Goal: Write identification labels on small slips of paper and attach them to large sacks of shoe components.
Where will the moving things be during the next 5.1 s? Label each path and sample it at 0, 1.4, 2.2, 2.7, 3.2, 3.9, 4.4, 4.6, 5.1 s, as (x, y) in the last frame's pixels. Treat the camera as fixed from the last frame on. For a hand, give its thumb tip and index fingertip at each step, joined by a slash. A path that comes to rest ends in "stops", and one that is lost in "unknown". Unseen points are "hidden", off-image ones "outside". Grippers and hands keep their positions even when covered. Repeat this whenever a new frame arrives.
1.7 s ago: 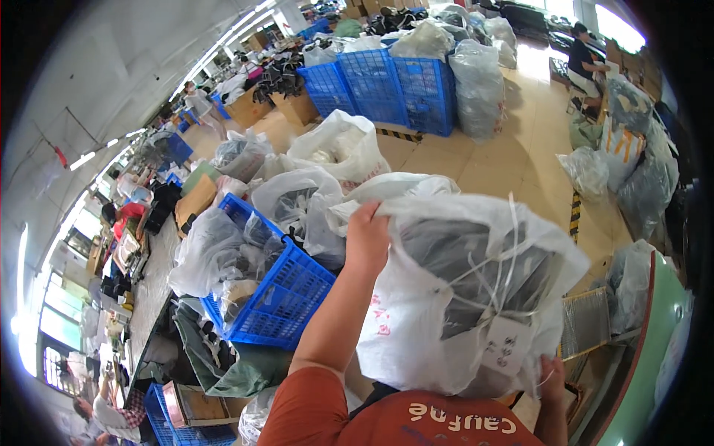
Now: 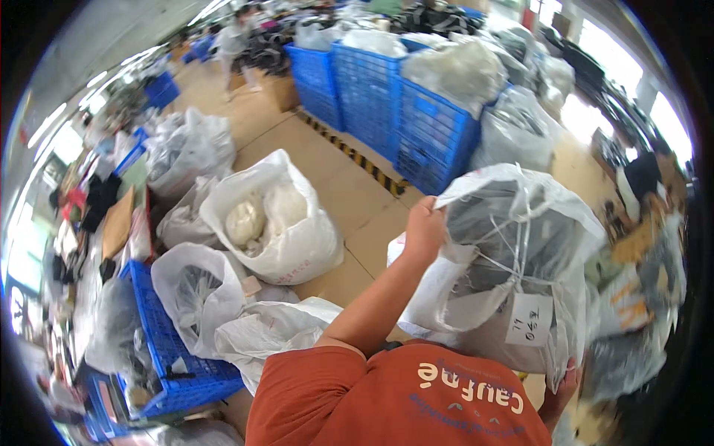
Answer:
tied white sack of dark components with paper label: (502, 268) (326, 122) (265, 119) (246, 129) (239, 150) stops
open white sack of crumpled white material: (190, 214) (190, 214) (190, 214) (190, 214) (190, 214) (190, 214) (184, 237) (179, 223) (205, 199)
left hand: (440, 208)/(445, 209) (270, 127)/(273, 127) (231, 121)/(233, 124) (209, 136)/(210, 136) (242, 181)/(244, 185) (225, 223)/(222, 227) (236, 216)/(238, 219) (231, 210)/(235, 213) (257, 182)/(261, 186)
right hand: (569, 360)/(563, 357) (399, 108)/(393, 112) (316, 87)/(316, 92) (282, 100)/(284, 106) (267, 126)/(271, 130) (219, 172)/(221, 172) (218, 211)/(220, 217) (208, 201)/(211, 208) (238, 178)/(243, 183)

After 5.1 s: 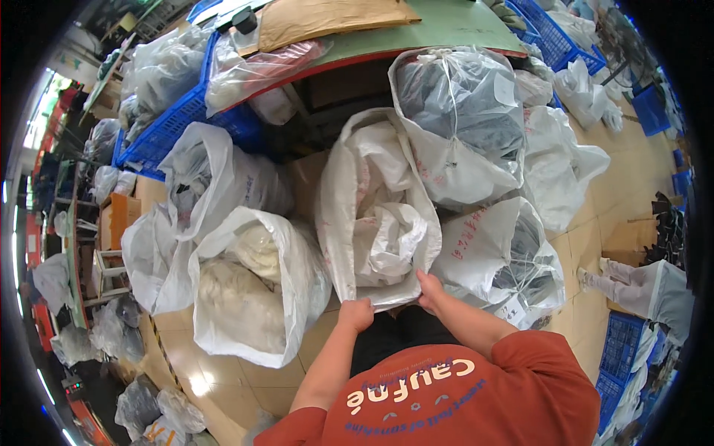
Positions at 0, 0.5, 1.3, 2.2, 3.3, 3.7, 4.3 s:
tied white sack of dark components with paper label: (502, 262) (502, 262) (502, 262) (491, 274) (494, 289) (461, 291) (463, 310)
open white sack of crumpled white material: (379, 212) (384, 249) (373, 334) (353, 360) stops
left hand: (372, 308)/(365, 309) (377, 345)/(371, 345) (357, 428)/(353, 427) (440, 338)/(431, 337) (447, 334)/(446, 333) (418, 328)/(424, 324) (390, 365)/(394, 352)
right hand: (416, 269)/(410, 271) (419, 302)/(414, 302) (419, 321)/(427, 309) (552, 296)/(557, 298) (546, 287)/(543, 294) (539, 285)/(532, 284) (581, 322)/(572, 329)

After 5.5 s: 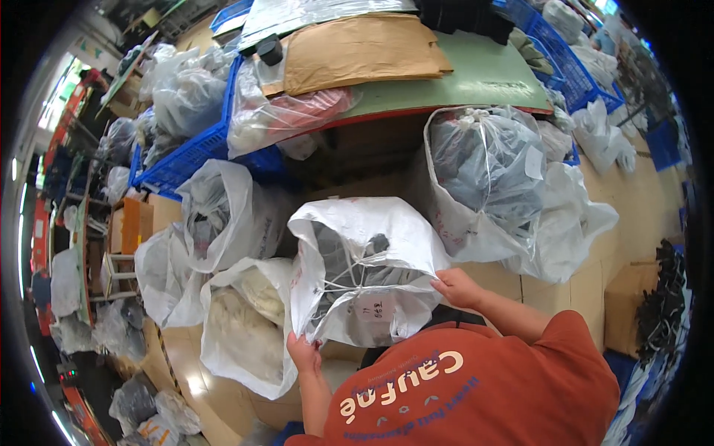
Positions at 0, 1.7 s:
tied white sack of dark components with paper label: (363, 268) (360, 196)
left hand: (304, 331)/(303, 324) (331, 204)/(322, 194)
right hand: (430, 284)/(438, 288) (380, 191)/(385, 169)

